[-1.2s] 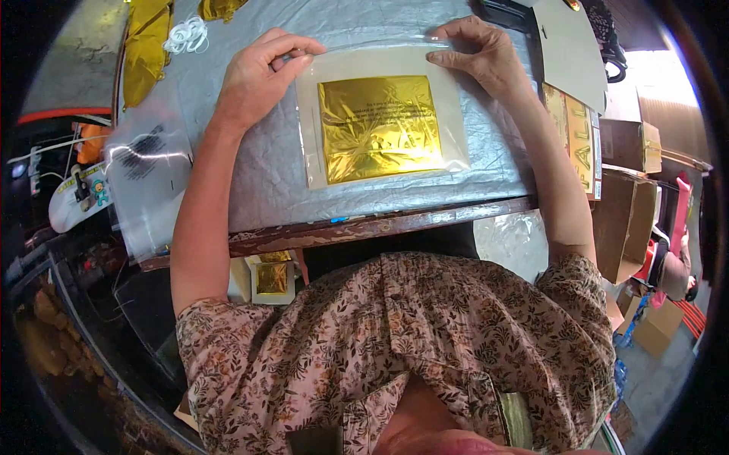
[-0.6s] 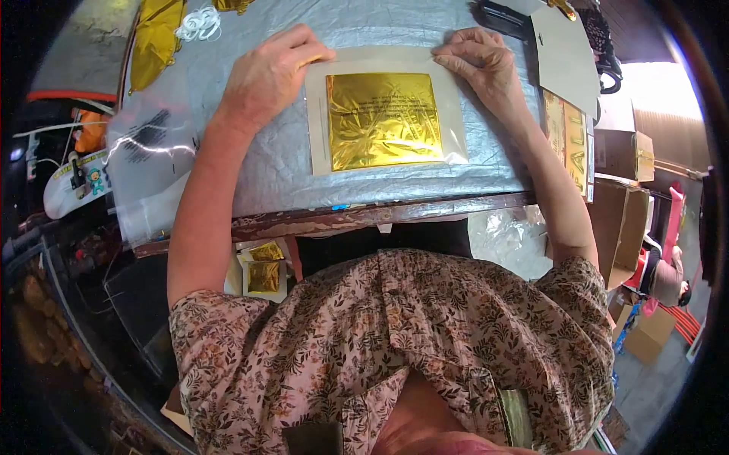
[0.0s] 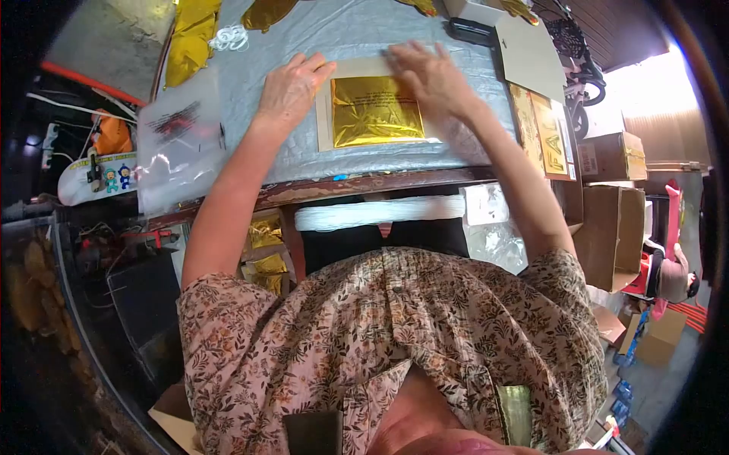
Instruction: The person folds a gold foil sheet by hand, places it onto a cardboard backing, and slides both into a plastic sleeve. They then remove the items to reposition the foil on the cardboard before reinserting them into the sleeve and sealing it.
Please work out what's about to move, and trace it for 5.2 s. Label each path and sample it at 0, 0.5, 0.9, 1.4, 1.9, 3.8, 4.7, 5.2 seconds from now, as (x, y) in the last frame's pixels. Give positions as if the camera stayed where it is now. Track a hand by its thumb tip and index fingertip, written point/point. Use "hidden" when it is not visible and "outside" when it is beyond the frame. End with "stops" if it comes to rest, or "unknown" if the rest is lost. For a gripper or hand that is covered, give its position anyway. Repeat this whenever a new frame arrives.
left hand: (311, 78)/(331, 66) (318, 77)/(330, 70) (316, 78)/(326, 69) (311, 78)/(319, 71) (390, 78)/(395, 63) unknown
right hand: (405, 73)/(394, 53) (377, 88)/(382, 57) (403, 90)/(408, 56) (408, 90)/(405, 60) (410, 88)/(407, 59) (438, 73)/(428, 65) (432, 70)/(427, 65) (421, 70)/(418, 63)

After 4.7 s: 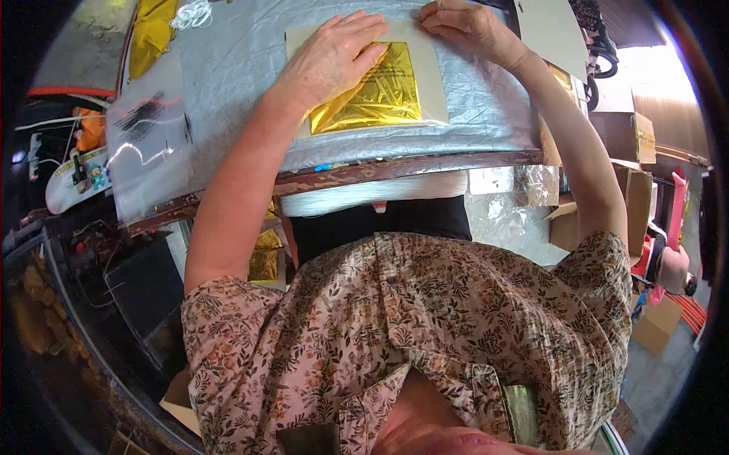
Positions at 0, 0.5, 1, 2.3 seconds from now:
left hand: (381, 49)/(385, 25) (384, 49)/(386, 25) (435, 48)/(420, 27) (407, 51)/(395, 20)
right hand: (436, 33)/(429, 27) (421, 32)/(418, 24) (440, 27)/(425, 19) (426, 28)/(425, 21)

